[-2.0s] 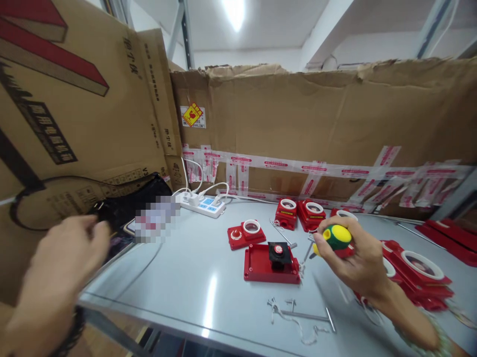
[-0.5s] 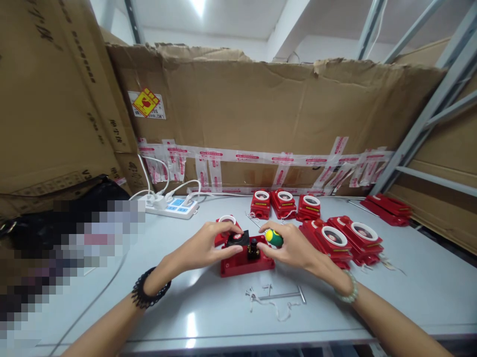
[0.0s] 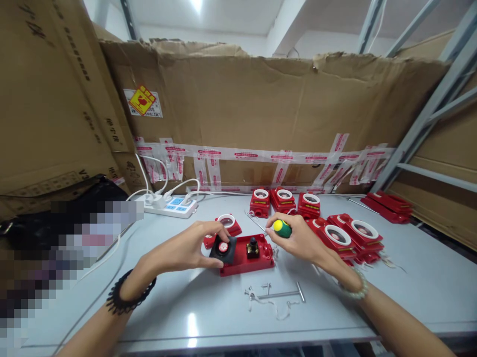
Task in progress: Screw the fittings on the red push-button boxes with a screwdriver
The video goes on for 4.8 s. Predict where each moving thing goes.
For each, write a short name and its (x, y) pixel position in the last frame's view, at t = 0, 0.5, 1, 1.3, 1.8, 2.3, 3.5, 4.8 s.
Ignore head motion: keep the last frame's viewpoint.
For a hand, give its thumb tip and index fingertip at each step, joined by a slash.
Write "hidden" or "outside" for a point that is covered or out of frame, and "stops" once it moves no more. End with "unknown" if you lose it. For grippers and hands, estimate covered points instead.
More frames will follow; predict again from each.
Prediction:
green and yellow screwdriver: (281, 229) (270, 239) (264, 244) (264, 244) (265, 245) (264, 244) (267, 244) (245, 200)
red box base with switch: (248, 256) (245, 253) (243, 253) (242, 251) (242, 249) (243, 252) (245, 251) (230, 216)
black plate with red button: (223, 249) (200, 257) (209, 286) stops
red box cover: (224, 229) (224, 229) (224, 229) (224, 229) (220, 227) (226, 225) (210, 210) (202, 201)
white plastic ring: (226, 220) (226, 220) (226, 220) (226, 220) (225, 219) (226, 219) (210, 201) (201, 194)
left hand: (222, 264)/(226, 244) (195, 271)/(203, 253) (207, 320)/(209, 281) (210, 282)/(212, 262) (215, 234)/(217, 233) (228, 230)/(228, 225) (218, 204)/(209, 199) (206, 199)/(204, 193)
right hand: (269, 231)/(268, 232) (258, 246)/(255, 232) (254, 251)/(252, 243) (253, 250)/(252, 243) (253, 251)/(253, 246) (253, 251)/(253, 244) (259, 266)/(252, 227) (243, 221)/(234, 199)

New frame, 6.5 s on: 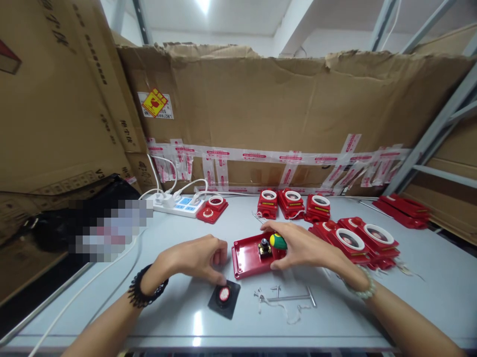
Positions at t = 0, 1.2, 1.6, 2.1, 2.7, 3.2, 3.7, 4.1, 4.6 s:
green and yellow screwdriver: (277, 242) (277, 244) (274, 244) (309, 221) (290, 223) (292, 221) (290, 221) (288, 222) (285, 223)
red box base with switch: (256, 255) (256, 257) (251, 255) (244, 242) (238, 240) (234, 232) stops
black plate with red button: (224, 296) (207, 296) stops
left hand: (223, 282)/(222, 266) (217, 312)/(218, 280) (246, 276)/(249, 227) (237, 257)/(249, 219) (236, 257)/(238, 227) (235, 251)/(240, 214) (234, 250)/(241, 216) (233, 247)/(240, 215) (229, 246)/(238, 215)
right hand: (275, 267)/(261, 230) (277, 268)/(262, 229) (269, 273)/(257, 234) (299, 197)/(296, 208) (291, 210)/(296, 214) (298, 208)/(300, 212) (293, 213)/(297, 210) (294, 212)/(298, 213) (292, 220)/(295, 212)

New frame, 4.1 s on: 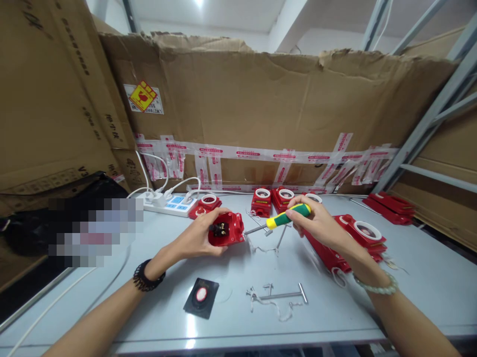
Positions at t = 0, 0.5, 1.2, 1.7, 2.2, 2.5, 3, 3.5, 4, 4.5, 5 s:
green and yellow screwdriver: (280, 220) (278, 221) (274, 231) (277, 236) (260, 230) (262, 230) (266, 229) (278, 225) (277, 217) (265, 224) (263, 226)
red box base with switch: (225, 230) (224, 230) (223, 230) (224, 231) (229, 233) (227, 232) (231, 237) (220, 223) (228, 227) (233, 233) (234, 235)
left hand: (225, 246)/(232, 214) (221, 245)/(231, 214) (220, 244)/(231, 214) (220, 245)/(230, 214) (227, 251)/(236, 218) (226, 249)/(235, 215) (227, 255)/(238, 221) (219, 239)/(226, 205) (224, 240)/(233, 212) (226, 244)/(237, 217) (226, 247)/(237, 218)
right hand: (286, 210)/(291, 211) (285, 218)/(287, 210) (277, 219)/(280, 226) (284, 240)/(279, 236) (248, 245)/(252, 241) (258, 242)/(265, 248) (264, 242)/(268, 244) (284, 229)/(282, 223) (263, 223)/(269, 229) (253, 235)/(257, 239) (257, 242)/(257, 239)

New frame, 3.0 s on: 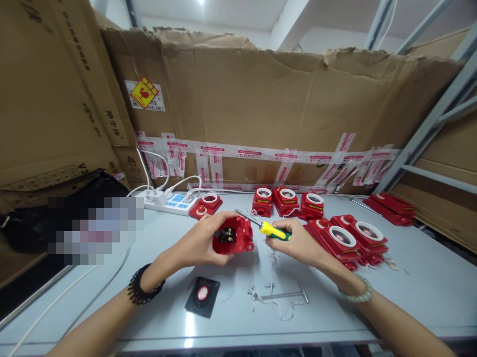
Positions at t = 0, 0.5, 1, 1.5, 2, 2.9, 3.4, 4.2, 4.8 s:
green and yellow screwdriver: (268, 229) (281, 225) (279, 216) (267, 223) (266, 225) (265, 236) (278, 227) (335, 205) (260, 257)
red box base with switch: (233, 236) (222, 222) (230, 226) (235, 233) (236, 234) (218, 226) (218, 226) (218, 229) (218, 231)
small metal hammer with string: hidden hidden hidden hidden hidden (278, 256) (283, 265) (305, 283) (282, 307)
left hand: (229, 254)/(240, 220) (221, 239)/(228, 205) (226, 240)/(235, 211) (228, 243)/(239, 216) (228, 246)/(240, 217) (214, 239)/(224, 213) (213, 240)/(224, 213) (212, 243)/(224, 215) (212, 246)/(223, 217)
right hand: (267, 242)/(270, 244) (287, 229)/(284, 223) (266, 223)/(271, 229) (255, 234)/(259, 239) (259, 242)/(259, 238) (273, 253)/(271, 251) (285, 253)/(281, 244) (322, 233)/(322, 223) (272, 289)/(263, 276)

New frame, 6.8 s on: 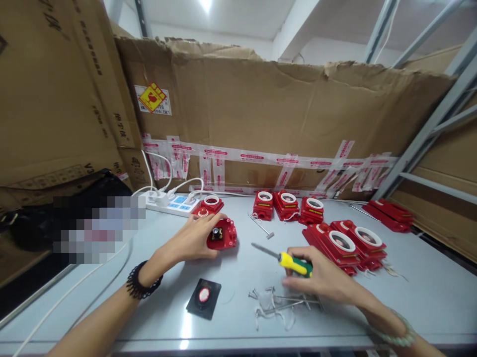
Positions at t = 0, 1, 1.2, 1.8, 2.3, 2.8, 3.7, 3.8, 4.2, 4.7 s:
green and yellow screwdriver: (287, 261) (279, 230) (279, 230) (277, 233) (277, 233) (276, 234) (281, 214) (285, 214) (283, 222) (267, 248)
red box base with switch: (221, 235) (234, 218) (232, 216) (215, 208) stops
red box cover: (207, 207) (207, 207) (207, 207) (211, 206) (227, 205) (225, 206) (249, 224) (251, 226) (260, 246) (255, 230)
white plastic ring: (212, 200) (212, 200) (212, 200) (214, 198) (228, 195) (226, 197) (254, 211) (253, 214) (249, 236) (243, 231)
left hand: (217, 249)/(227, 222) (244, 214)/(234, 201) (241, 205)/(230, 196) (217, 199)/(215, 194) (231, 196)/(227, 190) (227, 217)/(222, 193) (254, 242)/(247, 203) (255, 245)/(248, 204) (257, 247)/(255, 218) (238, 215)/(246, 230)
right hand: (285, 282)/(288, 271) (272, 240)/(276, 241) (274, 241)/(277, 243) (271, 243)/(275, 244) (271, 244)/(277, 246) (271, 244)/(277, 246) (270, 213)/(269, 220) (270, 216)/(274, 224) (265, 227)/(276, 238) (261, 250)/(256, 252)

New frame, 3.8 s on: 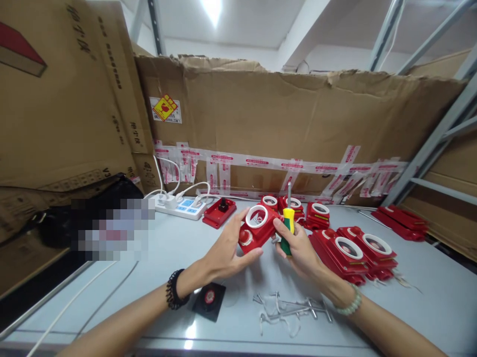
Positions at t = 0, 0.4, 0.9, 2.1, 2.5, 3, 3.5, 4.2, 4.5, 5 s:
green and yellow screwdriver: (288, 219) (287, 226) (271, 252) (280, 242) (274, 258) (281, 243) (278, 255) (284, 242) (283, 241) (289, 228)
red box cover: (256, 228) (264, 247) (257, 232) (264, 236) (260, 238) (265, 231) (260, 238) (267, 240) (266, 235) (268, 245)
white plastic ring: (257, 217) (254, 237) (247, 233) (253, 236) (250, 242) (255, 233) (250, 245) (255, 242) (249, 240) (203, 263)
left hand: (259, 248)/(252, 208) (261, 250)/(260, 222) (243, 218)/(250, 234) (259, 248)/(253, 228) (249, 225)/(252, 254) (256, 241)/(250, 224) (248, 226)/(247, 259) (261, 257)/(256, 229) (253, 236)/(250, 235) (201, 280)/(212, 258)
right hand: (274, 220)/(278, 228) (269, 231)/(279, 242) (265, 253)/(260, 255) (266, 248)/(274, 254) (270, 258)/(265, 258) (269, 249)/(270, 251) (268, 260)/(265, 258) (268, 250)/(279, 256) (268, 248)/(277, 254) (274, 234)/(284, 242)

